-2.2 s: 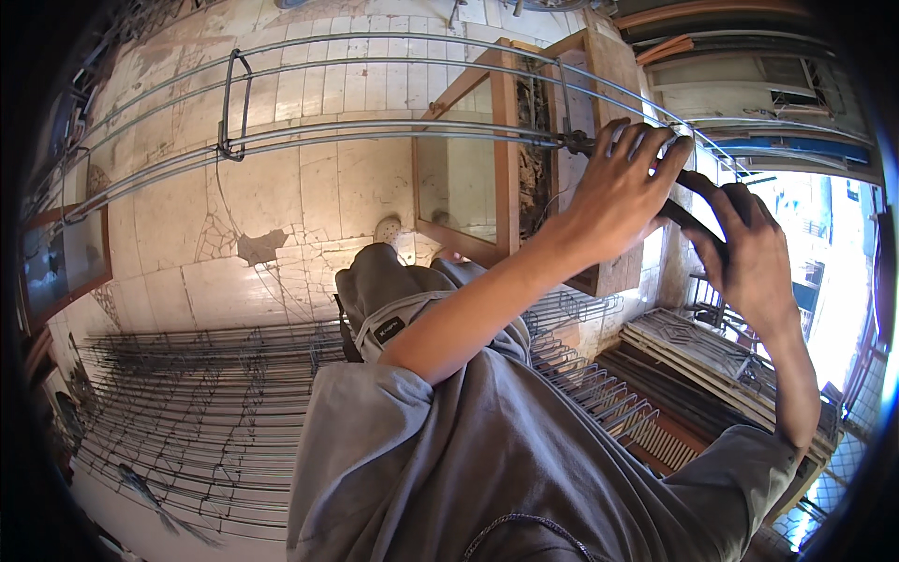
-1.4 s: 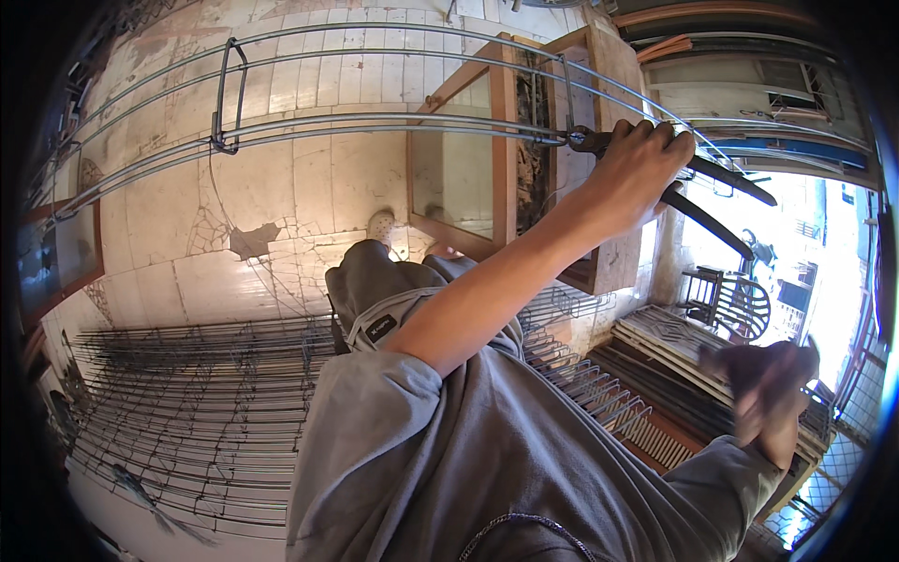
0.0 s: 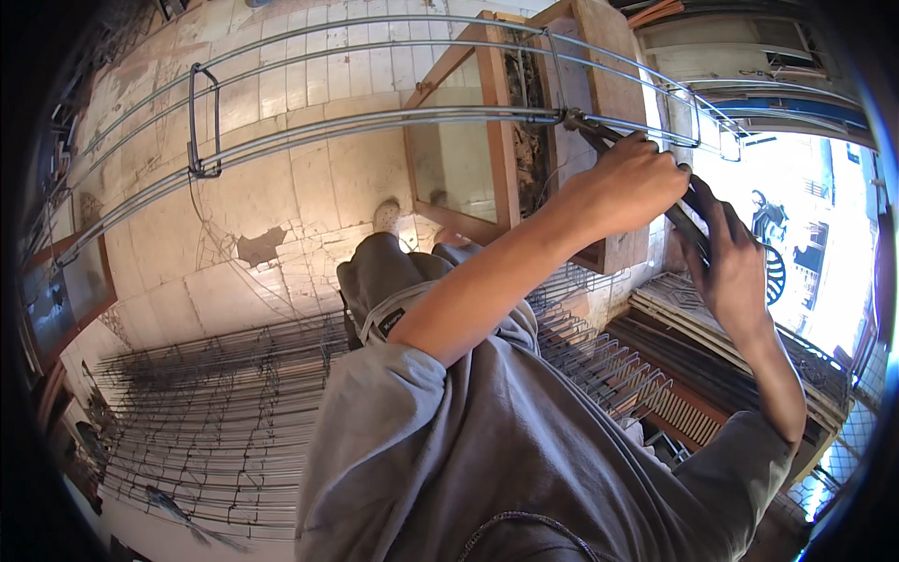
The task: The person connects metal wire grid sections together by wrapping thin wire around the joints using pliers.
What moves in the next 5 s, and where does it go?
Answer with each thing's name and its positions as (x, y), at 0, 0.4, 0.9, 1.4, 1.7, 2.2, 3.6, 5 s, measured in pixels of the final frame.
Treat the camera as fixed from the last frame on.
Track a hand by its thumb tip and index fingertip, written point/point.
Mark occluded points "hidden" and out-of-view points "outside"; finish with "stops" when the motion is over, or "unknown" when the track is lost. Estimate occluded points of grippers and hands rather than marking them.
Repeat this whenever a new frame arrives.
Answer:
black and orange pliers: (649, 180) (622, 230) (630, 232) (631, 209) (627, 200) (627, 199) (343, 184) (202, 207)
left hand: (656, 192)/(677, 173) (630, 241)/(647, 222) (646, 258)/(625, 231) (614, 257)/(604, 236) (598, 246)/(591, 239) (516, 158)/(504, 154) (200, 265)/(220, 254) (251, 174)/(249, 151)
right hand: (693, 235)/(704, 182) (670, 260)/(642, 262) (596, 296)/(619, 275) (633, 265)/(641, 248) (623, 249)/(645, 228) (628, 241)/(636, 220) (423, 282)/(398, 231) (234, 359)/(195, 286)

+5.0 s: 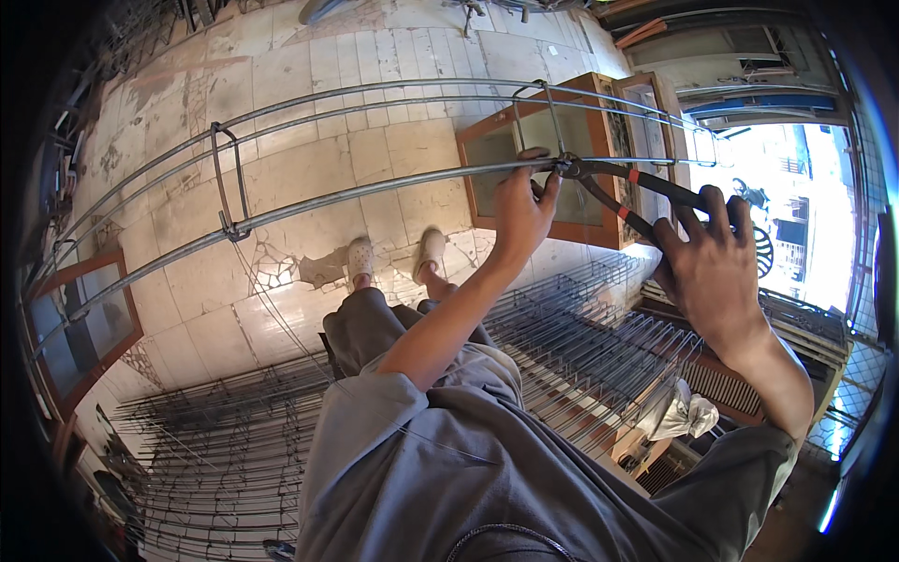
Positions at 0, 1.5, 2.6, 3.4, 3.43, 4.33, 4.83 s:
black and orange pliers: (629, 194) (641, 173) (638, 183) (630, 174) (630, 172) (655, 179) (649, 182)
thin tie wire strands: hidden (589, 222) (604, 115) (605, 114) (604, 113) hidden hidden
left hand: (559, 178)/(548, 161) (571, 215)/(565, 201) (613, 219)/(608, 200) (555, 176)/(534, 169) (556, 177)/(534, 170) (657, 189)/(658, 161) (663, 212)/(668, 160)
right hand: (672, 264)/(670, 229) (698, 162)/(697, 186) (681, 213)/(692, 185) (664, 194)/(656, 178) (664, 193)/(655, 176) (692, 208)/(690, 169) (684, 209)/(682, 175)

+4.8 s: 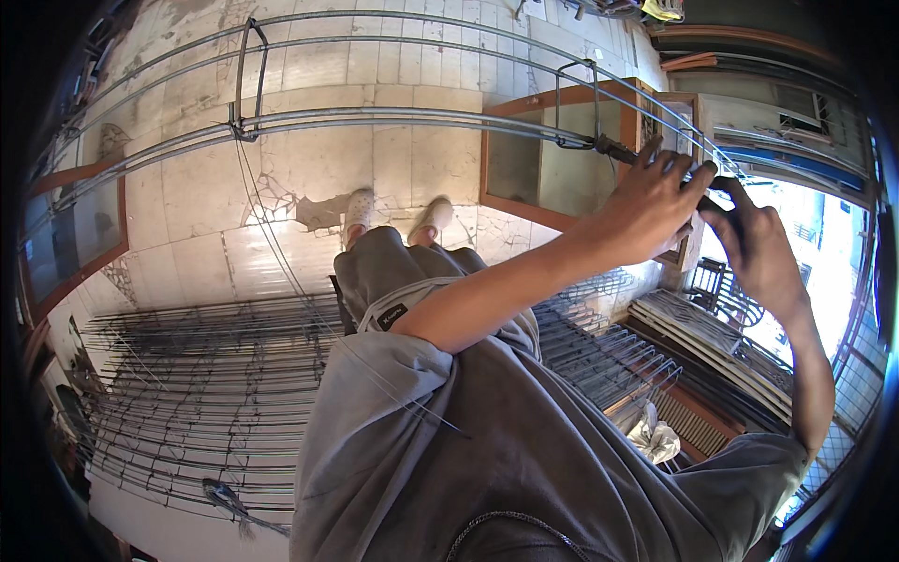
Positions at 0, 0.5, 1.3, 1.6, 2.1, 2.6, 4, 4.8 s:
black and orange pliers: (680, 184) (674, 181) (659, 181) (654, 180) (661, 185) (664, 184) (666, 179) (636, 211)
left hand: (686, 220)/(703, 168) (690, 207)/(692, 162) (583, 159)/(576, 140) (584, 158)/(573, 145) (589, 159)/(576, 144) (587, 164)/(573, 145) (581, 163)/(572, 143) (580, 157)/(568, 137)
right hand: (711, 218)/(713, 186) (718, 213)/(721, 162) (685, 212)/(683, 189) (677, 208)/(677, 184) (691, 228)/(694, 209) (696, 234)/(700, 207) (699, 220)/(707, 205) (661, 248)/(661, 234)

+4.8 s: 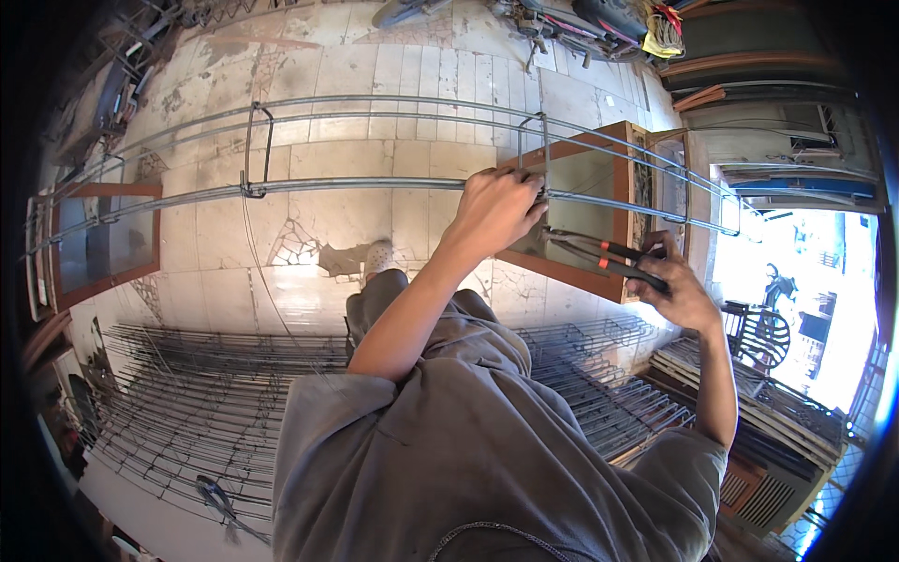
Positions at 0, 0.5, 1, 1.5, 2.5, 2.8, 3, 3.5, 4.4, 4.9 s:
black and orange pliers: (604, 254) (547, 284) (536, 253) (522, 242) (516, 220) (525, 244) (531, 273) (555, 274) (631, 247) (620, 228)
thin tie wire strands: hidden (630, 121) (485, 116) (493, 115) (489, 104) (488, 130) hidden hidden (447, 233) (389, 240)
left hand: (541, 208)/(529, 189) (564, 197)/(562, 176) (536, 151)/(528, 154) (532, 157)/(522, 158) (539, 154)/(530, 156) (527, 161)/(519, 160) (500, 197)/(495, 199) (517, 198)/(505, 187) (536, 219)/(533, 192) (445, 241)/(466, 228)
right hand: (630, 290)/(633, 275) (566, 314)/(553, 320) (527, 314)/(533, 291) (518, 304)/(530, 283) (521, 250)/(536, 227) (527, 275)/(539, 241) (531, 299)/(534, 274) (551, 301)/(557, 279) (621, 281)/(621, 274) (636, 276)/(631, 253)

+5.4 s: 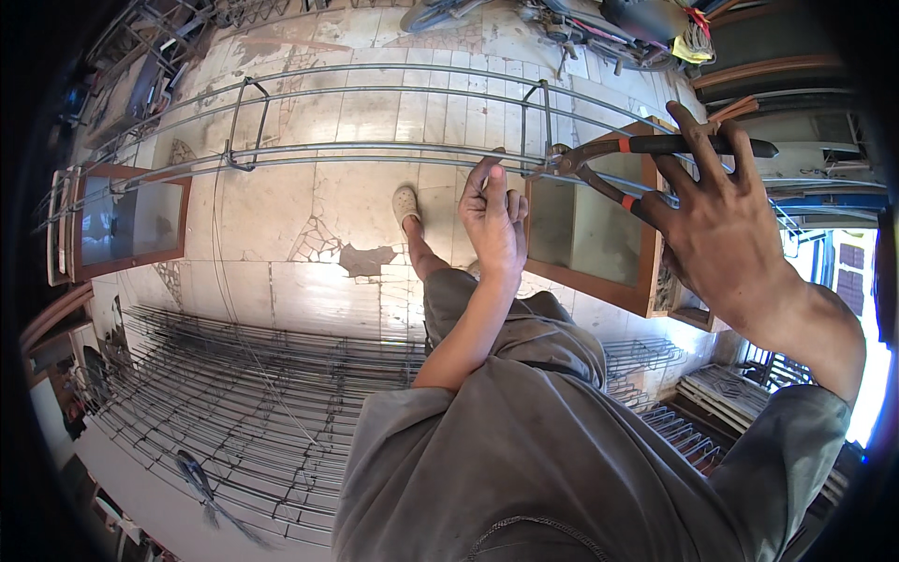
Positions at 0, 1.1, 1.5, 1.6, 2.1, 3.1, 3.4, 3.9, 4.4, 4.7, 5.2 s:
black and orange pliers: (635, 173) (629, 166) (632, 275) (633, 294) (618, 294) (565, 230) (582, 224) (591, 216) (592, 214) (614, 209) (610, 248)
thin tie wire strands: (457, 152) (451, 144) (442, 142) (461, 141) (576, 151) (435, 129) (450, 120) (440, 128) (429, 131) (408, 155) (471, 98)
left hand: (496, 169)/(498, 158) (507, 170)/(504, 144) (485, 195)/(483, 182) (502, 200)/(490, 182) (533, 199)/(515, 167) (468, 202)/(478, 202) (476, 197)/(487, 199) (473, 196)/(485, 198) (462, 198)/(475, 200) (466, 193)/(470, 185) (516, 168)/(519, 176)
right hand: (684, 235)/(657, 201) (690, 197)/(677, 167) (626, 301)/(621, 298) (625, 318)/(618, 320) (603, 338)/(602, 324) (568, 284)/(580, 263) (600, 275)/(604, 257) (626, 258)/(624, 245) (622, 253)/(616, 230) (623, 241)/(607, 201) (623, 287)/(630, 235)

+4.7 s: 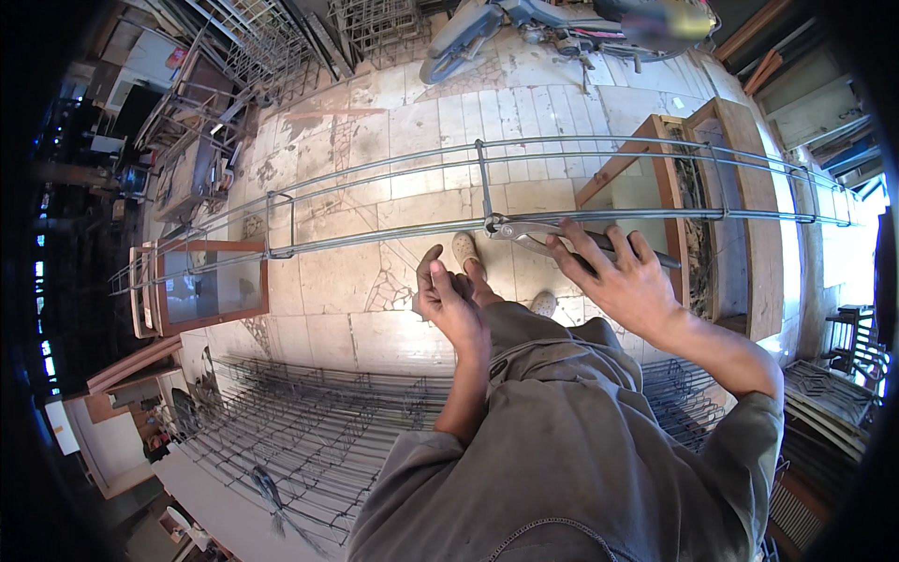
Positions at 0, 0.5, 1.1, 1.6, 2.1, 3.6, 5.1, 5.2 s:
black and orange pliers: (576, 244) (592, 280) (678, 329) (682, 339) (705, 352) (768, 312) (751, 336) (751, 336)
thin tie wire strands: (386, 239) (424, 178) (432, 182) (431, 194) (429, 194) (429, 222) (373, 259) (375, 257)
left hand: (436, 260)/(446, 250) (477, 228)/(486, 232) (484, 229)/(478, 229) (484, 224)/(482, 227) (483, 228)/(480, 227) (498, 237)/(482, 236) (417, 285)/(438, 291) (422, 283)/(443, 289)
right hand: (597, 272)/(561, 240) (616, 316)/(607, 264) (667, 363)/(688, 323) (668, 367)/(688, 334) (688, 375)/(714, 346) (763, 317)/(778, 312) (495, 263)/(502, 248) (487, 265)/(501, 248)

